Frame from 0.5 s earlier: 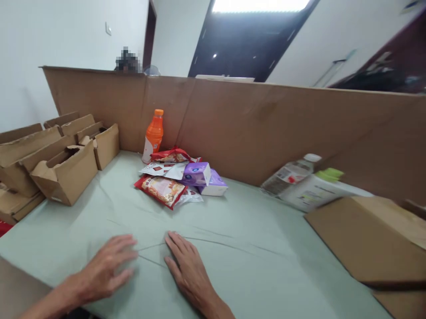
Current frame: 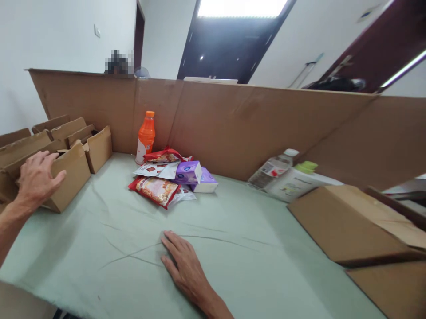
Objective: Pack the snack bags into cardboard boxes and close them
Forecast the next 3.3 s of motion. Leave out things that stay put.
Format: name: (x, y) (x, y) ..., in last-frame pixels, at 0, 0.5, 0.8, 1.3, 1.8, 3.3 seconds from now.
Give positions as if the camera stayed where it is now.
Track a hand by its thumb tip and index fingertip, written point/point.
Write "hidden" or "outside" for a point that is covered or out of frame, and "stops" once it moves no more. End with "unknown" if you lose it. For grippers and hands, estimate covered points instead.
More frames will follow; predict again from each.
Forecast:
small taped cardboard box with notched flaps: (65, 177) (97, 196) (145, 234) (134, 242) (141, 241) (160, 242)
red snack bag: (155, 191) (155, 191) (155, 191) (155, 191) (155, 191) (211, 228)
left hand: (64, 164)/(60, 153) (84, 199)/(90, 187) (108, 252)/(136, 252) (90, 249)/(98, 213) (109, 259)/(99, 220) (119, 257)/(122, 232)
right hand: (165, 255)/(158, 239) (172, 247)/(165, 235) (187, 238)/(181, 231) (176, 244)/(168, 235) (182, 235)/(171, 231) (217, 254)/(215, 231)

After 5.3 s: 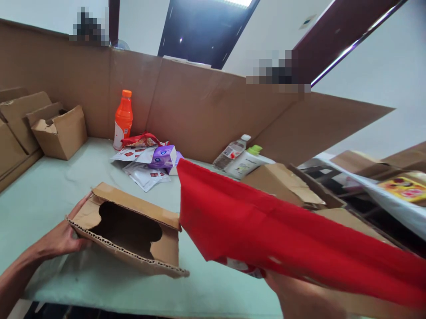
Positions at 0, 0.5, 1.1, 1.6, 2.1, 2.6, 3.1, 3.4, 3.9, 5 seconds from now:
small taped cardboard box with notched flaps: (130, 230) (136, 235) (137, 232) (140, 243) (144, 238) (149, 241) (163, 250) (161, 256) (158, 256) (161, 273)
red snack bag: hidden hidden (153, 196) (138, 223) (151, 226) (157, 236) (152, 251) (145, 254) (140, 254) (145, 272)
left hand: (96, 243)/(104, 201) (96, 246)/(104, 196) (99, 246)/(108, 199) (100, 247)/(107, 201) (99, 248)/(107, 202) (102, 253)/(109, 204) (104, 250)/(114, 212) (103, 252)/(118, 222) (97, 242)/(108, 210) (100, 302)/(141, 279)

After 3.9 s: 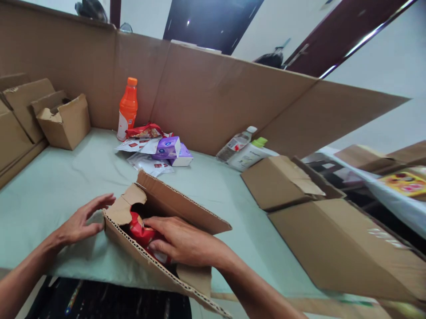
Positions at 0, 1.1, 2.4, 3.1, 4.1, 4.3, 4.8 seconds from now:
small taped cardboard box with notched flaps: (163, 237) (167, 251) (155, 251) (156, 239) (155, 243) (158, 245) (160, 248)
red snack bag: (146, 236) (151, 251) (153, 250) (165, 251) stops
white Super Meal pouch: (150, 166) (150, 166) (150, 166) (150, 166) (187, 200) (184, 202) (265, 196)
left hand: (105, 226)/(113, 197) (112, 275)/(149, 256) (103, 297)/(150, 252) (132, 274)/(159, 255) (104, 278)/(150, 248) (106, 284)/(151, 254) (119, 287)/(155, 258)
right hand: (153, 243)/(139, 235) (159, 257)/(141, 241) (162, 266)/(159, 263) (171, 172)/(171, 174) (199, 204)/(201, 196) (190, 205)/(191, 196) (263, 205)/(270, 208)

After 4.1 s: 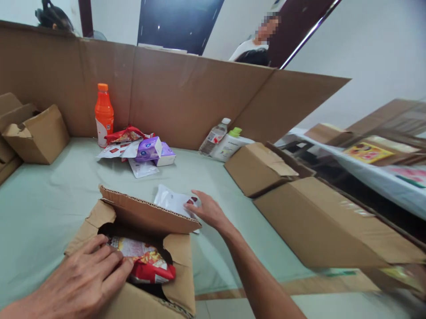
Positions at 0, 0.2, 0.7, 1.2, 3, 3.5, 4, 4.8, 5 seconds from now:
small taped cardboard box with notched flaps: (138, 257) (141, 259) (143, 263) (142, 270) hidden hidden (145, 255) (143, 262) (143, 259)
white Super Meal pouch: (175, 202) (173, 205) (237, 192) (147, 242) (133, 239) stops
white Super Meal pouch: (131, 150) (131, 150) (131, 150) (131, 150) (154, 180) (174, 198) (159, 207) (127, 229) (124, 229)
left hand: (84, 308)/(131, 264) (84, 316)/(133, 271) (99, 317)/(137, 275) (103, 314)/(137, 271) unknown
right hand: (187, 205)/(189, 196) (178, 207)/(179, 197) (238, 201)/(246, 203) (178, 252)/(169, 261) (161, 162)/(158, 168) (182, 201)/(178, 200) unknown

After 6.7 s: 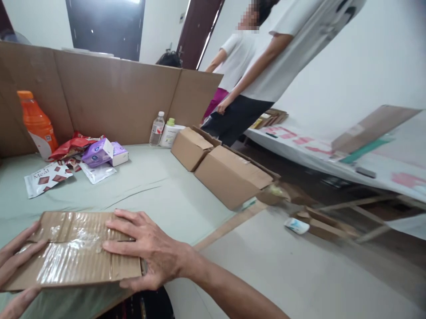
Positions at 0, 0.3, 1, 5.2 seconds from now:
small taped cardboard box with notched flaps: (80, 250) (141, 210) (176, 149) (165, 157)
right hand: (117, 294)/(102, 249) (163, 231)/(151, 207) (178, 151)/(179, 147) (105, 170)/(110, 144)

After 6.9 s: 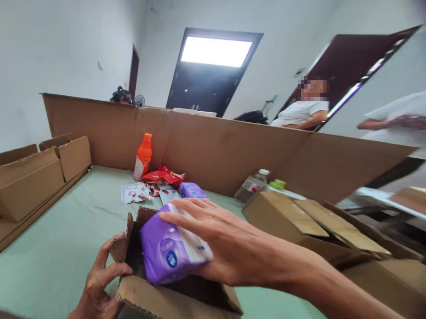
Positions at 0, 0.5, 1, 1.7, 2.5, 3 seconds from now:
small open cardboard box with torn flaps: (170, 275) (171, 265) (172, 258) (173, 265) (172, 257) (172, 251)
purple tissue pack: (173, 245) (143, 241) (149, 243) (147, 247) (151, 245) (157, 244)
right hand: (186, 255)/(156, 221) (148, 261)/(137, 228) (151, 263)/(145, 239) (143, 257)/(148, 244) (145, 252)/(157, 245) (169, 245)/(161, 238)

